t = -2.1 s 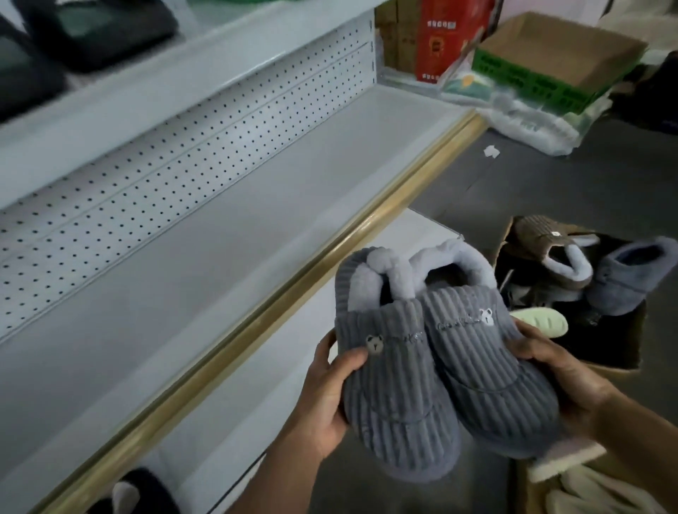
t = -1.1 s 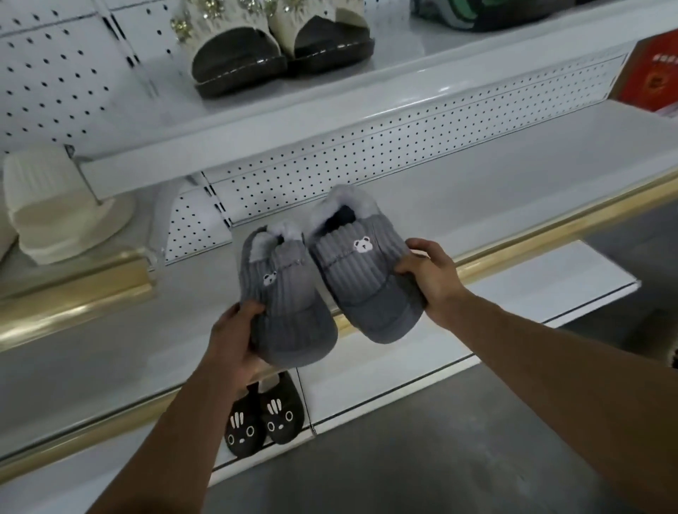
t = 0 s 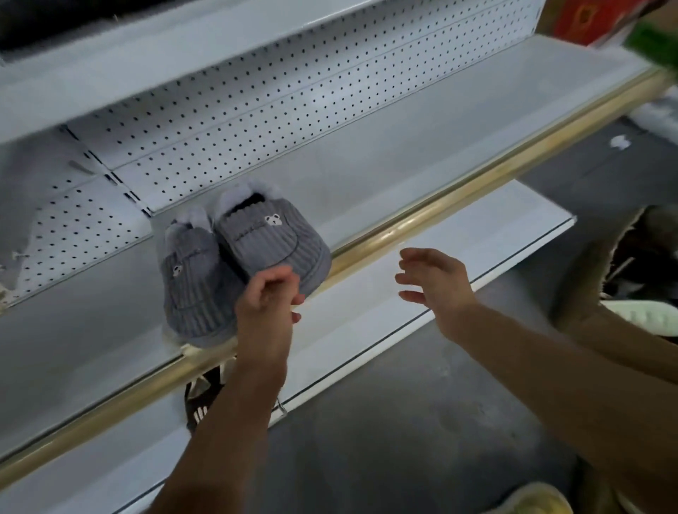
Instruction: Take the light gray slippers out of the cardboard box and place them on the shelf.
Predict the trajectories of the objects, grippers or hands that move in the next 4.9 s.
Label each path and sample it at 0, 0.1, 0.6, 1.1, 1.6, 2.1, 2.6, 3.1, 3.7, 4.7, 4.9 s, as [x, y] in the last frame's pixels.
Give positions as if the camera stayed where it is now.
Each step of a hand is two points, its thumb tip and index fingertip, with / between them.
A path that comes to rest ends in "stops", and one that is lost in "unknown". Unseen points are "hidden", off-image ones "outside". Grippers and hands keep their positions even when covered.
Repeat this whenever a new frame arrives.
light green slide sandal: [642, 316] [642, 316] [642, 316] [642, 316] [642, 316] [642, 316] [642, 316] [651, 317] [667, 320] [596, 248] [594, 251]
left hand: [294, 282]/[295, 272] [339, 287]/[342, 277] [519, 290]/[520, 285] outside outside outside outside [665, 294]/[639, 298] [665, 290]/[661, 289] [604, 244]/[606, 242] [604, 246]/[601, 246]
right hand: [409, 269]/[400, 257] [436, 275]/[429, 264] [603, 313]/[601, 297] outside outside outside outside [669, 312]/[672, 330] outside [631, 284]/[631, 290] [629, 288]/[630, 295]

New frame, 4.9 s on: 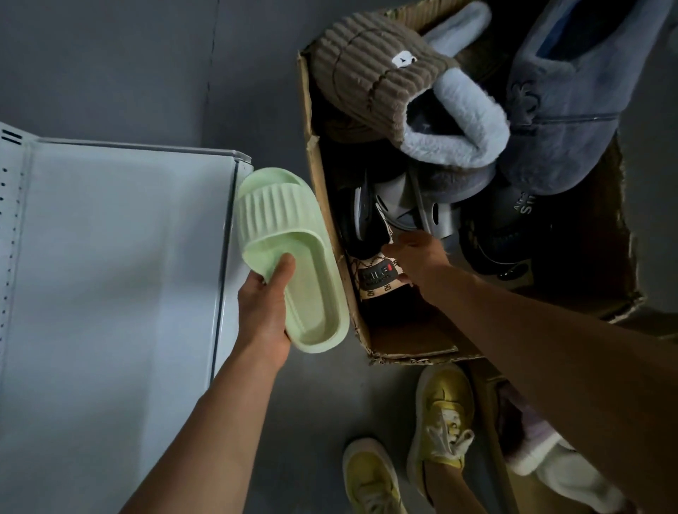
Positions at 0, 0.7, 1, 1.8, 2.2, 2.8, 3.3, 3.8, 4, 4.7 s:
light green slide sandal: [291, 258] [302, 248] [312, 263] [278, 357] [274, 361] [261, 274] [262, 274] [303, 333] [359, 343] [440, 299]
light gray slide sandal: [432, 210] [433, 212] [434, 234] [279, 280] [255, 300] [241, 212] [247, 215] [312, 270] [395, 276] [424, 230]
light gray slide sandal: [395, 201] [395, 201] [395, 201] [395, 201] [395, 201] [400, 202] [410, 197] [515, 278] [625, 282] [665, 298]
left hand: [292, 254]/[289, 250] [305, 251]/[302, 246] [313, 265]/[306, 251] [275, 321]/[239, 313] [214, 310]/[214, 302] [216, 230]/[220, 222] [220, 238]/[227, 224] [259, 291]/[263, 274] [343, 288]/[327, 267] [397, 257]/[415, 253]
right hand: [385, 253]/[395, 255] [444, 217]/[445, 218] [446, 261]/[450, 274] [374, 320]/[389, 292] [351, 319]/[355, 287] [409, 231]/[412, 223] [412, 203]/[417, 203] [544, 312]/[543, 314] [671, 350]/[659, 340] outside

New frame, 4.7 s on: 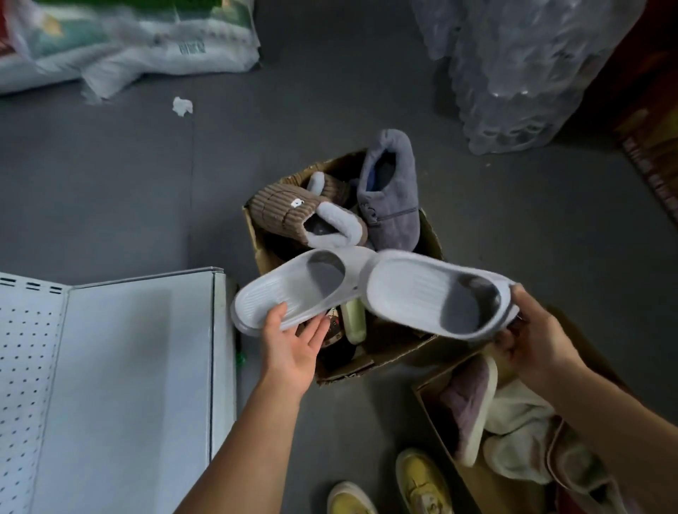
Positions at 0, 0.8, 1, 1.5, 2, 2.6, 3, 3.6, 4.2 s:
light gray slide sandal: [302, 288] [132, 264] outside hidden hidden hidden hidden hidden hidden
light gray slide sandal: [439, 296] [271, 369] hidden hidden hidden hidden hidden hidden hidden
left hand: [289, 303]/[302, 300] outside/[50, 373] unknown
right hand: [510, 286]/[495, 302] [408, 228]/[417, 289] unknown

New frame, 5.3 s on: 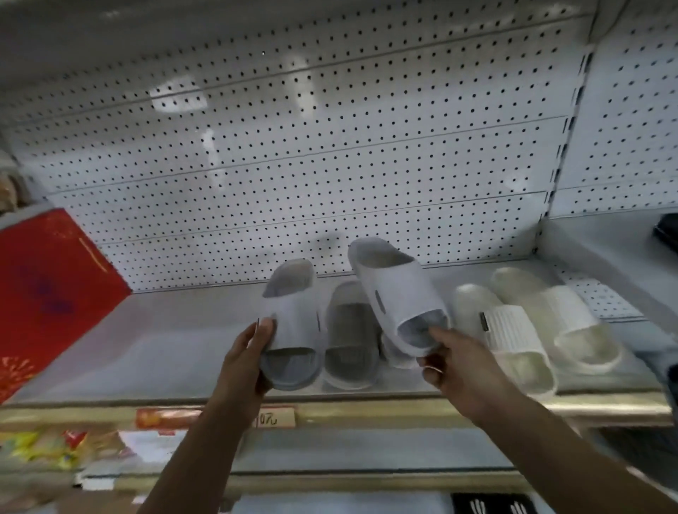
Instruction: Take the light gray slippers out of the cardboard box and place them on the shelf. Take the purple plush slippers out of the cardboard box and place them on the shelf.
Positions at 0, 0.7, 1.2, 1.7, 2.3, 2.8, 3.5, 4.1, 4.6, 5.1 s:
light gray slide sandal: [398, 296] [258, 343] [251, 346] [251, 346] hidden hidden hidden hidden hidden hidden
light gray slide sandal: [290, 323] [193, 345] [186, 349] [182, 350] hidden hidden hidden hidden hidden hidden
left hand: [272, 324]/[280, 322] [189, 338]/[191, 343] [187, 331]/[185, 325] [337, 338]/[342, 341] outside outside unknown
right hand: [425, 334]/[424, 333] [243, 380]/[246, 376] [246, 395]/[251, 380] [406, 409]/[395, 396] outside unknown

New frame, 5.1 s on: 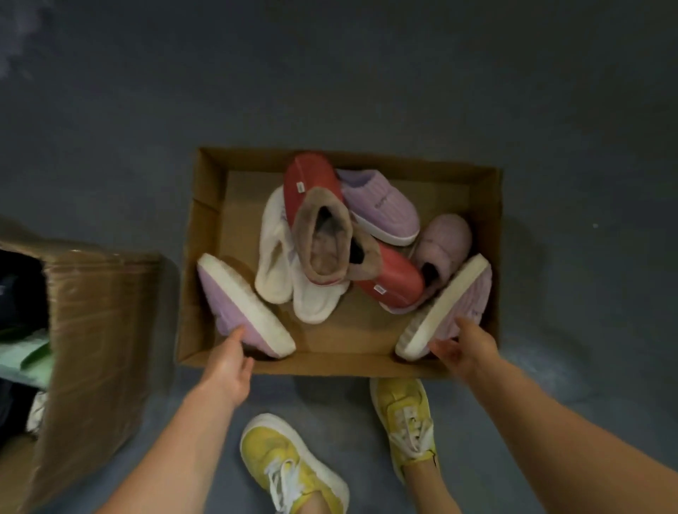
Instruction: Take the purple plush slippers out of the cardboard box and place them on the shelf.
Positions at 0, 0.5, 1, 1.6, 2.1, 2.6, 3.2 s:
purple ribbed plush slipper: [244, 305] [248, 299] [245, 282] [95, 348] outside outside outside
purple ribbed plush slipper: [448, 307] [445, 306] [394, 269] [211, 278] [154, 467] outside outside
left hand: [246, 322]/[241, 332] [246, 307]/[241, 312] [270, 321]/[261, 327] [176, 366]/[169, 386] outside outside unknown
right hand: [451, 319]/[448, 324] [439, 313]/[444, 320] [391, 295]/[398, 273] [208, 380]/[217, 406] outside outside outside

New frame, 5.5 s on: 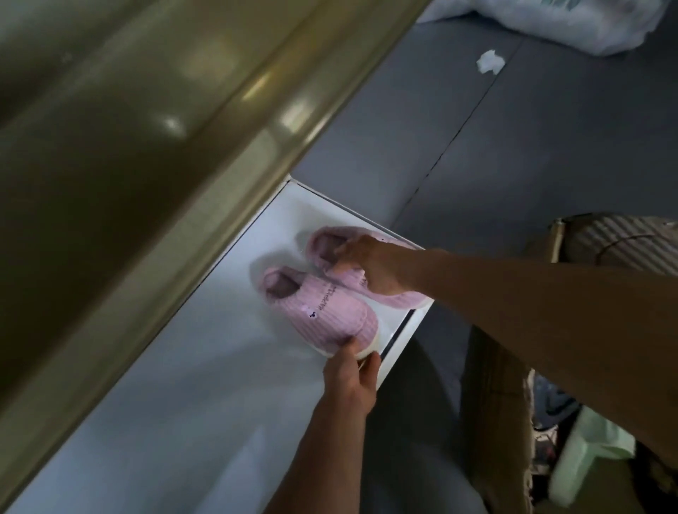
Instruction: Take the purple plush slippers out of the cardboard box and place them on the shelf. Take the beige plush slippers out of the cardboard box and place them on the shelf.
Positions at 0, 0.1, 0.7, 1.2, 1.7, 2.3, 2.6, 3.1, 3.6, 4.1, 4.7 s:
left hand: [371, 342]/[370, 343] [371, 345]/[371, 352] [404, 380]/[415, 390] outside outside outside outside outside outside outside outside
right hand: [364, 275]/[333, 267] [371, 270]/[334, 257] [508, 355]/[467, 330] outside outside outside outside outside outside unknown

